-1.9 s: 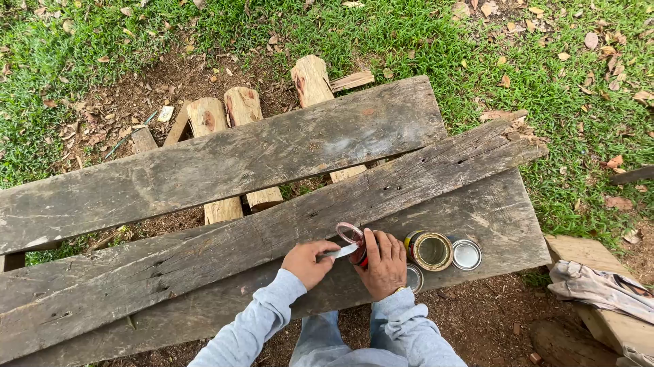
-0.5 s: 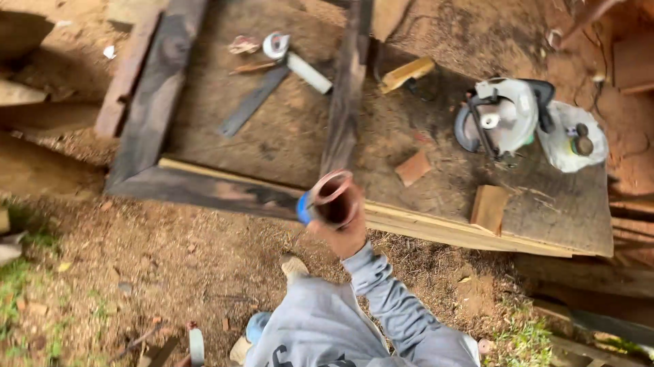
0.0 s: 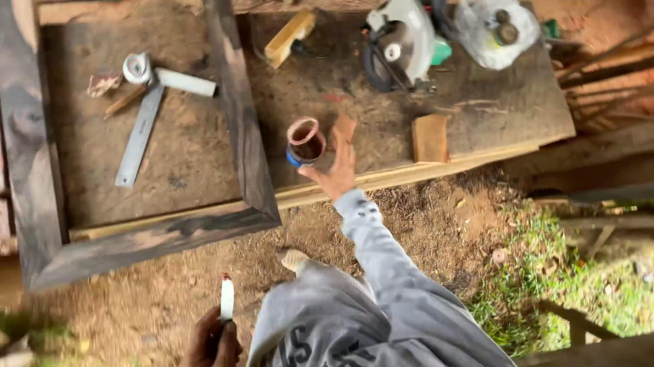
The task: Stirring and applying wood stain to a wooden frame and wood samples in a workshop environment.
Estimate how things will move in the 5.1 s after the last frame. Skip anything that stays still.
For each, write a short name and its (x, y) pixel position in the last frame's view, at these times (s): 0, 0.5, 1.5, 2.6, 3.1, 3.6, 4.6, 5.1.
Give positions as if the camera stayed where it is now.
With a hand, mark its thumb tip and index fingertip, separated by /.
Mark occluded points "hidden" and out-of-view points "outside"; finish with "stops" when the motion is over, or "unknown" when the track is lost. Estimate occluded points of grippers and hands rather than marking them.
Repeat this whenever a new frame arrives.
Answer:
open tin can with blue label: (306, 146) (306, 146) (306, 146) (306, 146) (306, 146) (281, 170) (316, 208) (314, 219)
long flat metal blade: (227, 301) (268, 297) (380, 191) (380, 198) (320, 255) (316, 250) (303, 230) (301, 239)
light brown wood block: (430, 139) (415, 143) (419, 158) (405, 170) (394, 173) stops
left hand: (228, 328)/(216, 312) (265, 318)/(260, 303) (374, 213)/(378, 192) (376, 200)/(371, 202) (321, 270)/(316, 266) unknown
right hand: (305, 174)/(341, 137) (396, 170)/(432, 144) (404, 206)/(406, 174) (406, 207)/(402, 178) (384, 205)/(405, 169) (271, 206)/(278, 157) (300, 223)/(321, 169) (300, 235)/(316, 180)

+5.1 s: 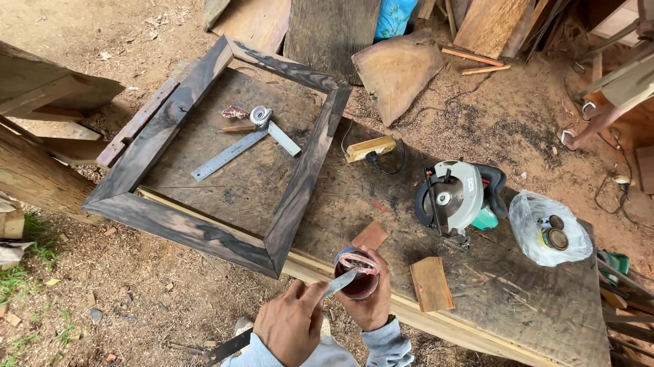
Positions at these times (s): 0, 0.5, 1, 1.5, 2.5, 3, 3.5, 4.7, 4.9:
open tin can with blue label: (357, 273) (355, 285) (351, 289) (351, 293) (361, 307) (365, 315) (369, 322) (375, 319) (437, 338)
long flat metal blade: (333, 287) (310, 265) (318, 257) (222, 302) (226, 267) (326, 262) (249, 216) (332, 276) (347, 283)
left hand: (317, 311)/(326, 281) (294, 295)/(299, 264) (300, 290)/(307, 256) (294, 283)/(306, 250) (296, 286)/(313, 251) (291, 281)/(313, 254) (292, 281)/(323, 264) (306, 293)/(326, 270) (326, 294)/(339, 277)
right hand: (332, 286)/(369, 251) (341, 303)/(366, 259) (336, 305)/(357, 261) (340, 311)/(369, 245) (358, 328)/(367, 256) (372, 344)/(359, 265) (380, 351)/(355, 272) (386, 349)/(372, 270) outside/(437, 297)

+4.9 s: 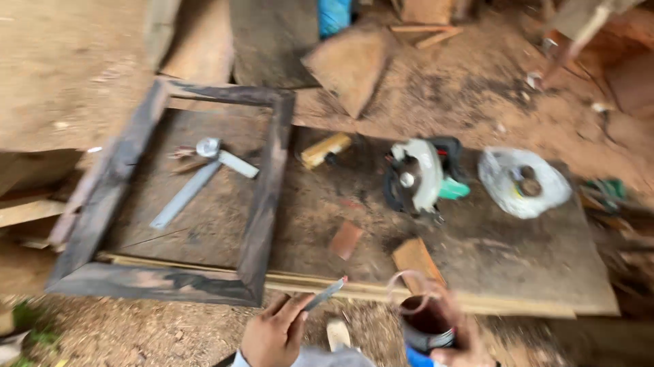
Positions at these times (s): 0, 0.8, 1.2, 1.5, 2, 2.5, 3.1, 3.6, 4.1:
open tin can with blue label: (426, 326) (439, 290) (437, 288) (439, 285) (428, 288) (424, 298) (383, 322) (378, 350) (390, 328)
long flat metal blade: (322, 296) (388, 287) (396, 285) (396, 290) (368, 286) (360, 289) (330, 317) (334, 299) (322, 288)
left hand: (304, 313)/(312, 292) (385, 315)/(385, 289) (394, 313)/(393, 288) (391, 319)/(391, 294) (360, 311)/(362, 289) (341, 307)/(347, 289) (314, 331)/(316, 315) (321, 307)/(320, 300) (306, 301)/(304, 292)
right hand: (433, 357)/(421, 283) (452, 291)/(441, 254) (448, 288)/(435, 253) (452, 285)/(437, 252) (427, 314)/(437, 256) (412, 320)/(443, 266) (381, 358)/(390, 295) outside/(373, 320) (411, 333)/(385, 301)

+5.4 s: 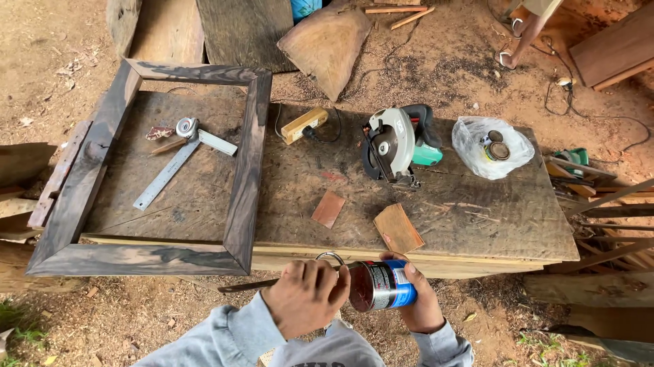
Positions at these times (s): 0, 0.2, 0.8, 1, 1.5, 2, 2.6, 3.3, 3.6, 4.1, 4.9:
open tin can with blue label: (381, 285) (384, 289) (391, 293) (391, 292) (388, 288) (450, 300) (435, 239) (394, 222) (392, 222) (392, 221) (391, 264)
long flat metal blade: (261, 284) (265, 291) (350, 311) (266, 314) (260, 321) (351, 307) (368, 266) (364, 272) (359, 265) (343, 275) (369, 281)
left hand: (334, 293)/(341, 266) (335, 299)/(341, 270) (329, 320)/(338, 310) (338, 314)/(342, 292) (332, 316)/(333, 297) (333, 313)/(338, 299) (363, 280)/(365, 276) (362, 279)/(361, 279) (357, 269)/(358, 269) (338, 293)/(336, 287) (349, 312)/(342, 295)
right hand: (412, 264)/(385, 254) (411, 269)/(387, 256) (424, 280)/(393, 255) (422, 278)/(393, 253) (419, 273)/(393, 251) (484, 289)/(443, 263) (463, 225)/(435, 218) (410, 200)/(379, 209) (405, 198)/(377, 210) (408, 199)/(378, 205) (418, 235)/(393, 235)

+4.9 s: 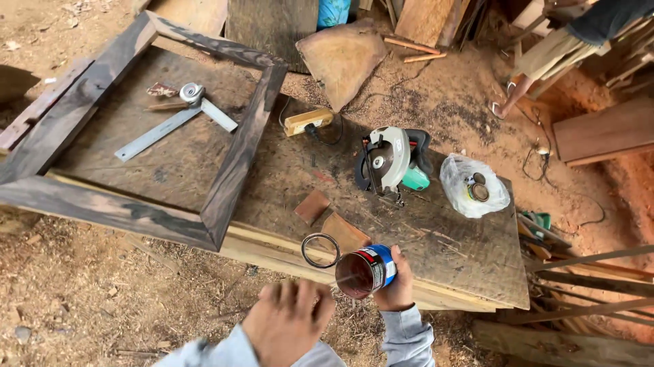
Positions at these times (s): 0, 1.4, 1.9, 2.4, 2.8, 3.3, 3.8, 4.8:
open tin can with blue label: (366, 271) (376, 287) (421, 251) (367, 223) (361, 223) stops
long flat metal blade: (342, 279) (352, 312) (316, 286) (323, 264) (327, 270) (325, 272) (320, 276) (318, 264)
left hand: (315, 306)/(312, 288) (334, 338)/(333, 319) (314, 298)/(318, 285) (314, 282)/(312, 269) (320, 285)/(317, 273) (318, 289)/(317, 281) (312, 286)/(311, 284) (306, 271)/(305, 269)
right hand: (399, 247)/(374, 243) (411, 265)/(375, 252) (445, 243)/(417, 231) (390, 209)/(369, 209) (382, 207)/(367, 208) (381, 206)/(367, 208) (382, 206)/(366, 207) (383, 205)/(360, 208)

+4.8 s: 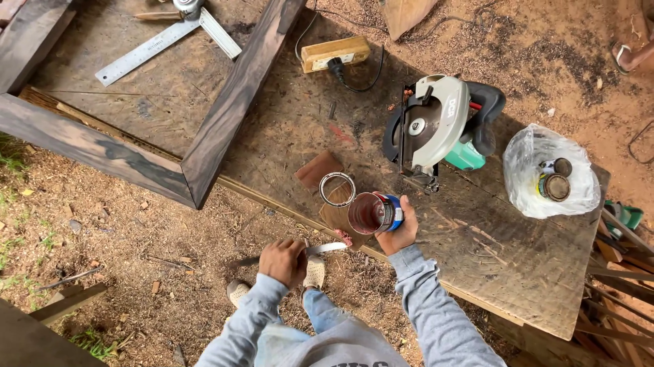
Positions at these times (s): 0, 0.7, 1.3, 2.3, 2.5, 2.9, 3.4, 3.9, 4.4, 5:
open tin can with blue label: (375, 213) (375, 215) (396, 234) (391, 301) (393, 310) (389, 312) (388, 311) (393, 309) (386, 314) (385, 315)
long flat metal blade: (317, 249) (317, 248) (341, 285) (336, 361) (330, 356) (331, 340) (294, 315) outside (303, 345) (291, 333)
left hand: (301, 255)/(301, 252) (310, 258)/(303, 252) (304, 300)/(312, 286) outside/(366, 352) outside/(360, 352) outside/(342, 365) outside/(349, 353) outside outside/(340, 362) outside/(347, 340)
right hand: (408, 197)/(378, 194) (408, 200)/(379, 196) (429, 210)/(389, 202) (428, 285)/(371, 275) (434, 291)/(370, 282) (426, 290)/(377, 286) (429, 304)/(383, 278) (434, 294)/(375, 294) (421, 296)/(375, 298) (419, 296)/(376, 302)

